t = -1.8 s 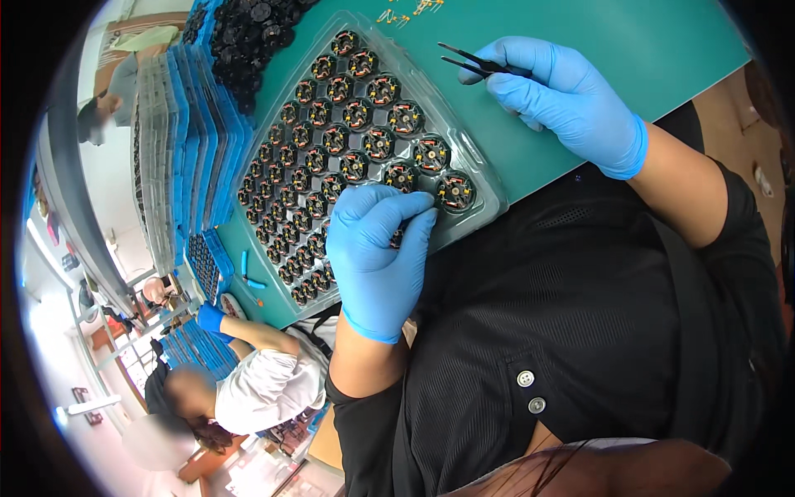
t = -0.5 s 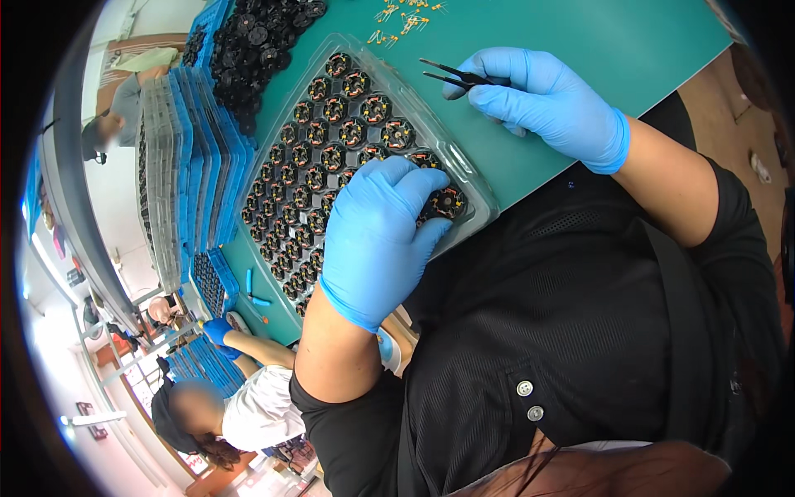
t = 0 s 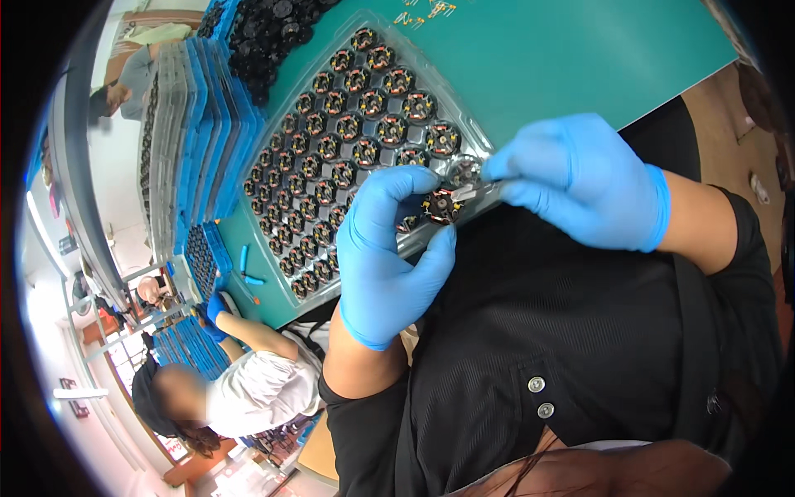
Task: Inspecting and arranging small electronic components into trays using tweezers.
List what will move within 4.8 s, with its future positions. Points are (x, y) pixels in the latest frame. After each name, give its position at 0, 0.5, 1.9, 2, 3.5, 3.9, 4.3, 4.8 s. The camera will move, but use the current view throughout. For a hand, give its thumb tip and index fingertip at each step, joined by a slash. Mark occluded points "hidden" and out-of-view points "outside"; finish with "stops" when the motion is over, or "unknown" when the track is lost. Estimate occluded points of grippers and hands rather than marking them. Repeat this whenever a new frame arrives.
black tweezers: (487, 186) (489, 216) (485, 228) (483, 231) (490, 212) stops
round black component with copper coils: (441, 205) (442, 220) (439, 222) (438, 223) (446, 230) stops
left hand: (441, 229)/(426, 180) (457, 251)/(426, 193) (454, 253)/(424, 195) (454, 253)/(424, 196) (461, 262)/(431, 202) (464, 253)/(427, 193) stops
right hand: (511, 191)/(495, 172) (515, 224)/(505, 204) (518, 232)/(498, 211) (518, 233)/(499, 212) (525, 220)/(511, 196) (527, 211)/(513, 185) (528, 211)/(517, 188) (527, 215)/(517, 194)

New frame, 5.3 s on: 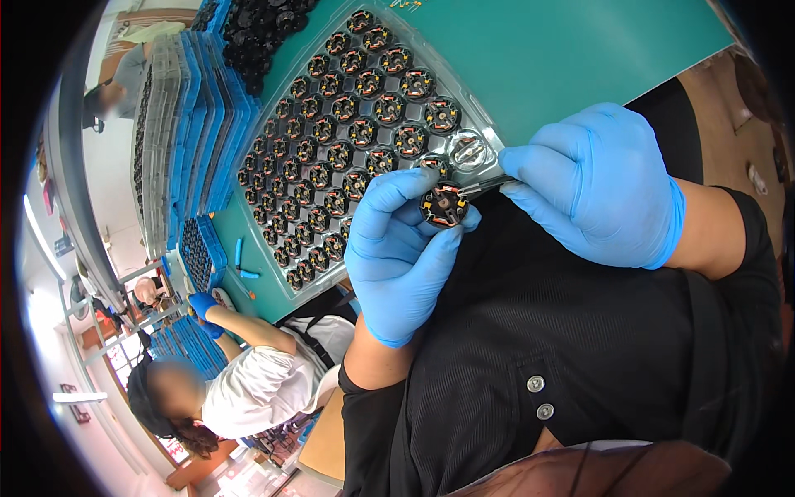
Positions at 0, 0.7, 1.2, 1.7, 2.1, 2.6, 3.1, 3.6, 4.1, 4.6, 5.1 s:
black tweezers: (497, 181) (493, 193) (496, 195) (495, 195) (493, 198) (495, 203) (495, 204) (495, 200) stops
left hand: (459, 232)/(418, 169) (443, 221)/(417, 176) (451, 223)/(421, 183) (436, 224)/(420, 175) (442, 224)/(424, 178) (450, 225)/(427, 181) (456, 226)/(429, 181) (475, 223)/(443, 189) stops
right hand: (533, 188)/(524, 163) (532, 202)/(518, 171) (530, 205)/(515, 175) (529, 203)/(517, 173) (528, 206)/(513, 176) (532, 211)/(518, 182) stops

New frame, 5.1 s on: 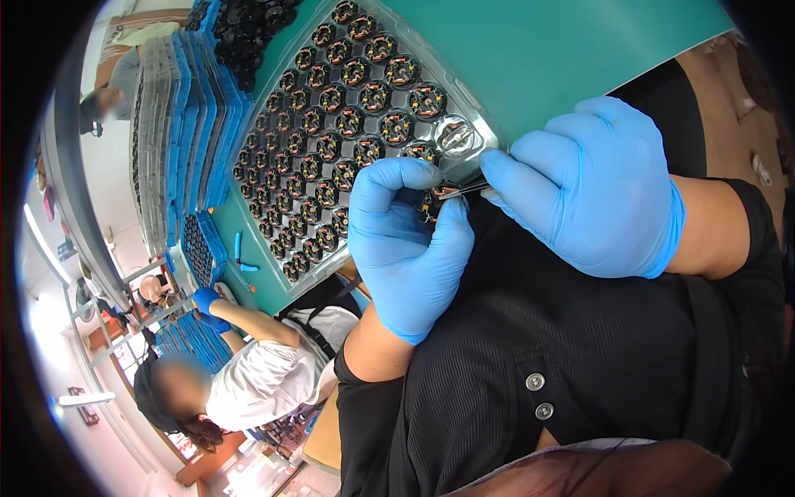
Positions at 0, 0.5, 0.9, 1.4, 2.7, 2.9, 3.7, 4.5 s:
black tweezers: (479, 185) (478, 186) (482, 183) (483, 182) (519, 61) (518, 62) (520, 61) (529, 56)
round black component with copper coils: (442, 203) (442, 202) (442, 202) (446, 201) (453, 139) stops
left hand: (460, 212)/(425, 175) (457, 210)/(422, 173) (459, 211)/(425, 174) (459, 211)/(428, 176) (438, 168)/(437, 118) (439, 172)/(442, 122) (368, 158)/(358, 132) (493, 289)/(415, 300)
right hand: (527, 193)/(511, 160) (531, 192)/(509, 159) (529, 187)/(508, 152) (529, 186)/(508, 152) (515, 71)/(508, 43) (516, 73)/(508, 46) (522, 72)/(509, 48) (531, 65)/(518, 40)

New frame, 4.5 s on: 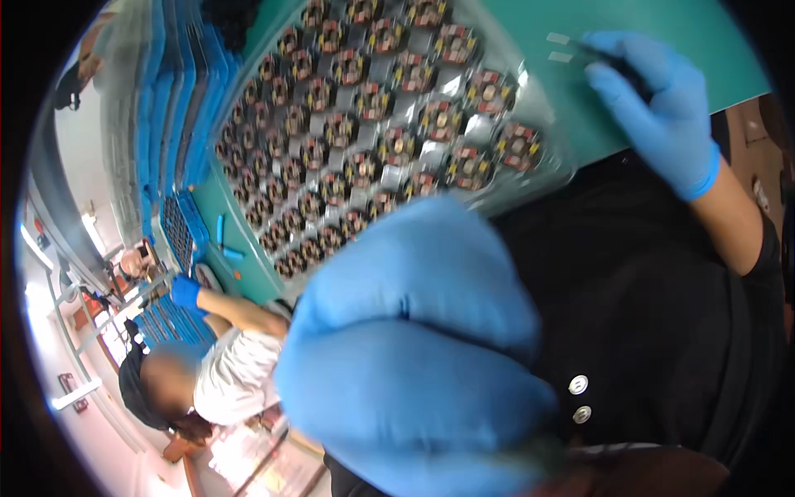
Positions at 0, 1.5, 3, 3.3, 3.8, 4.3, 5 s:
black tweezers: (601, 60) (604, 60) (596, 59) (597, 58) (598, 59) (618, 29) (651, 20)
round black component with copper coils: (383, 205) (382, 206) (337, 250) (344, 215) (384, 196) (492, 42) (582, 7)
left hand: (626, 434)/(527, 428) (389, 227)/(354, 202) (322, 279)/(325, 185) (323, 238)/(326, 170) (389, 204)/(368, 154) (479, 70)/(480, 23) (538, 13)/outside
right hand: (602, 71)/(592, 39) (593, 68)/(585, 38) (587, 70)/(583, 40) (589, 66)/(582, 38) (587, 66)/(581, 38) (610, 36)/(602, 21) (652, 29)/(641, 10)

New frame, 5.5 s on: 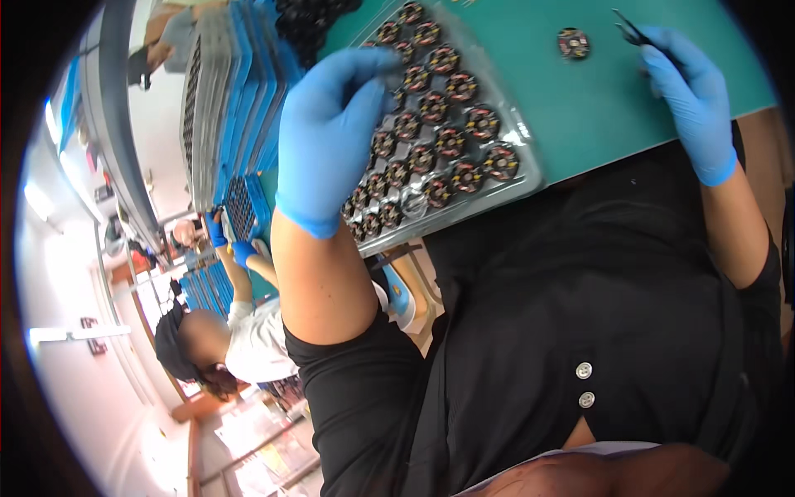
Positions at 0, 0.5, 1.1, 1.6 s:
black tweezers: (646, 43) (658, 36) (663, 30) (657, 28)
round black component with copper coils: (422, 158) (422, 158) (406, 169) (407, 175)
left hand: (379, 90)/(393, 61) (406, 198)/(383, 174) (400, 195)/(369, 169) (396, 203)/(363, 174)
right hand: (648, 53)/(634, 30) (662, 51)/(643, 25) (668, 47)/(650, 24) (661, 45)/(648, 25)

